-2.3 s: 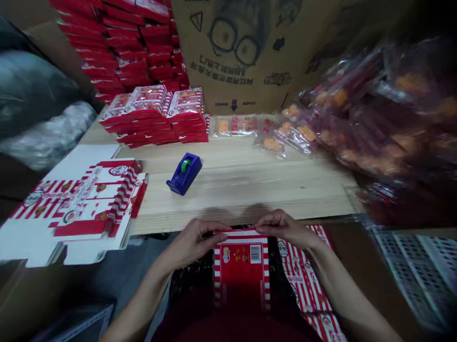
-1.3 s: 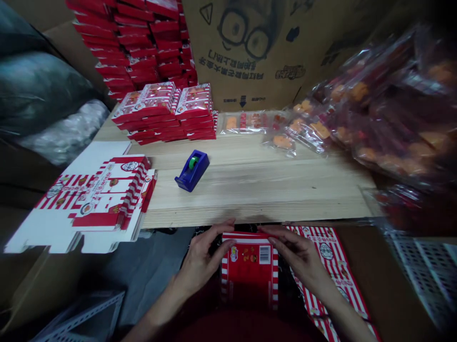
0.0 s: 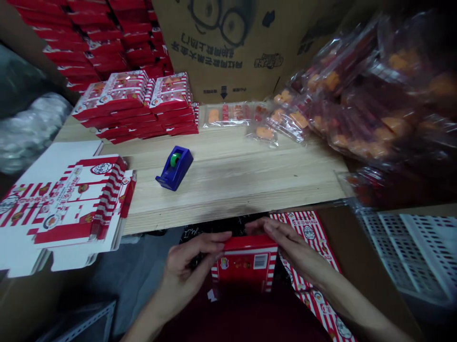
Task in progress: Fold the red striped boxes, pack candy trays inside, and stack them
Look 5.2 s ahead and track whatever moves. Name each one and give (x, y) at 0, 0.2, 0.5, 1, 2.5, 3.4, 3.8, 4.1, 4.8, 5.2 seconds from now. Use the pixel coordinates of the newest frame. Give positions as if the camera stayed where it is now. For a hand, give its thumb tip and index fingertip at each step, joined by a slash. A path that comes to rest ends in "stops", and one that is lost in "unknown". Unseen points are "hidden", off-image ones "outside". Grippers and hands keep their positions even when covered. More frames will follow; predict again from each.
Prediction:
red striped box: (245, 263) (237, 256) (235, 256) (240, 250) (233, 205) (225, 205) (226, 187) (227, 185) (228, 185) (223, 186)
clear wrapped candy tray: (263, 131) (263, 131) (263, 131) (263, 131) (263, 131) (263, 131) (263, 131) (263, 131) (278, 138) (155, 204)
left hand: (218, 252)/(225, 250) (216, 227)/(217, 226) (216, 228)/(218, 226) (168, 171)/(168, 179) (226, 192)/(197, 172) unknown
right hand: (264, 228)/(250, 226) (252, 232)/(241, 217) (245, 223)/(240, 221) (258, 217)/(258, 213) (249, 213)/(239, 210) (249, 187)/(251, 176) (248, 170)/(254, 159) (259, 144)/(262, 131) (323, 128)/(316, 138) (237, 199)/(226, 159)

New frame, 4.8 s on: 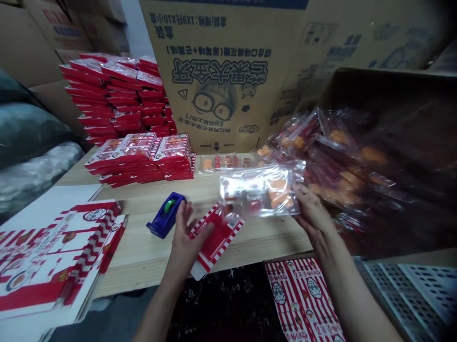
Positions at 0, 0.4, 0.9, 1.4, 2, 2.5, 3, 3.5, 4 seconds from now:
red striped box: (216, 236) (212, 236) (215, 242) (220, 248) (221, 246) (208, 257) (212, 256) (203, 298) (208, 315)
clear wrapped candy tray: (258, 191) (143, 258) (139, 294) (156, 293) (179, 260) (173, 250) (187, 261) (203, 272) (207, 293)
left hand: (209, 223)/(191, 201) (136, 271)/(132, 263) (131, 309)/(129, 305) (147, 300)/(141, 312) (159, 256)/(160, 248) (162, 256)/(169, 256) (179, 246)/(187, 242) (189, 291)/(197, 272) (190, 289)/(198, 287)
right hand: (289, 186)/(288, 192) (225, 250)/(215, 208) (217, 268)/(194, 227) (219, 273)/(197, 230) (212, 269)/(198, 228) (194, 282)/(188, 236) (197, 273)/(197, 227) (226, 270)/(227, 244) (223, 279)/(217, 265)

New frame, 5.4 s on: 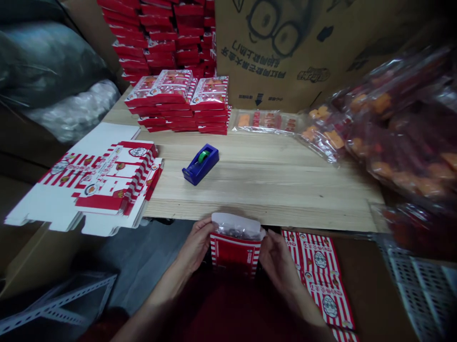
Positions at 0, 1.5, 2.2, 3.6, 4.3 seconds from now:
red striped box: (236, 250) (237, 261) (239, 260) (239, 258) (238, 256)
left hand: (223, 227)/(225, 222) (227, 226)/(229, 229) (239, 225)/(246, 222) (195, 165)/(190, 172) (186, 178)/(185, 183)
right hand: (264, 229)/(250, 226) (257, 234)/(250, 231) (246, 224)/(242, 220) (250, 232)/(245, 231) (253, 232)/(249, 227)

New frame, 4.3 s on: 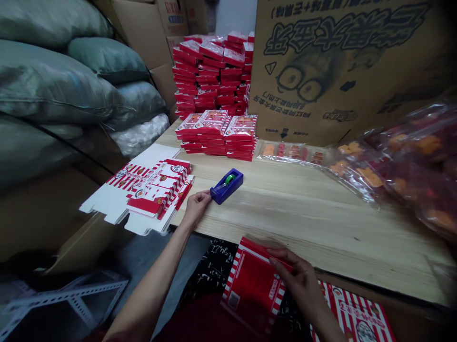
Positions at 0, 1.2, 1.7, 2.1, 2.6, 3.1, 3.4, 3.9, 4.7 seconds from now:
red striped box: (255, 284) (295, 221) (276, 132) (237, 123) (236, 116) (241, 121) stops
red striped box: (159, 188) (159, 188) (159, 188) (157, 191) (160, 188) (163, 158) (272, 209) (309, 239) (275, 291)
left hand: (213, 195)/(211, 200) (295, 210)/(278, 192) (175, 187)/(156, 172) (168, 201)/(156, 190) (160, 207)/(158, 195) (162, 183)/(160, 177) (252, 210)/(245, 192) (310, 223)/(307, 218) (273, 291)/(271, 262)
right hand: (273, 258)/(268, 254) (312, 228)/(306, 205) (285, 141)/(279, 125) (239, 134)/(229, 133) (242, 135)/(228, 131) (244, 149)/(243, 138) (281, 209)/(272, 204) (310, 246)/(301, 228) (286, 270)/(272, 256)

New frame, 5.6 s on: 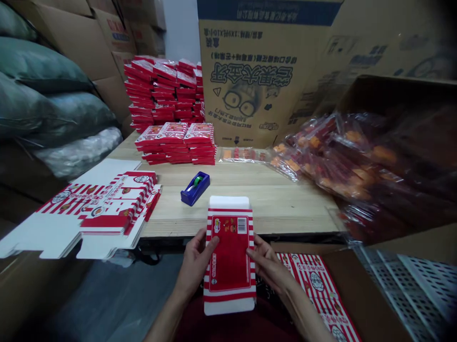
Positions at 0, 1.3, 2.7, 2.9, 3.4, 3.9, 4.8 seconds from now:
left hand: (217, 235)/(216, 224) (216, 223)/(218, 230) (223, 227)/(226, 230) (225, 225)/(231, 220) (224, 222)/(230, 220) (221, 234)/(235, 221) (215, 221)/(219, 213)
right hand: (248, 251)/(241, 234) (245, 225)/(240, 225) (246, 229)/(245, 231) (242, 228)/(237, 223) (240, 223)/(235, 222) (243, 229)/(240, 231) (244, 233)/(238, 229)

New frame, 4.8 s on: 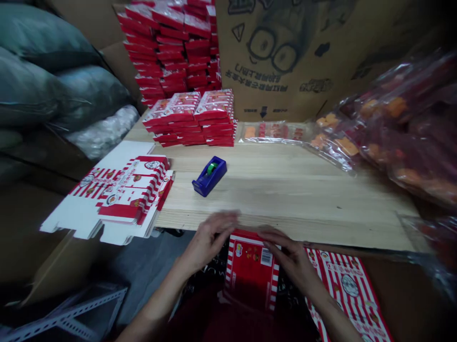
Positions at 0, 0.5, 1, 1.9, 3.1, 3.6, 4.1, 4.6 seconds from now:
red striped box: (252, 270) (268, 255) (252, 248) (272, 211) (255, 202) (250, 197) (250, 202) (251, 206)
clear wrapped candy tray: (264, 132) (264, 132) (264, 132) (264, 132) (264, 132) (303, 100) (204, 186) (182, 223)
left hand: (229, 225)/(235, 214) (203, 176)/(200, 184) unknown
right hand: (266, 243)/(258, 235) (298, 231)/(288, 220) (293, 227)/(288, 216) (294, 230)/(282, 221) (260, 135)/(263, 126) (307, 113)/(301, 116) (246, 217)/(238, 189) (259, 227)/(236, 191)

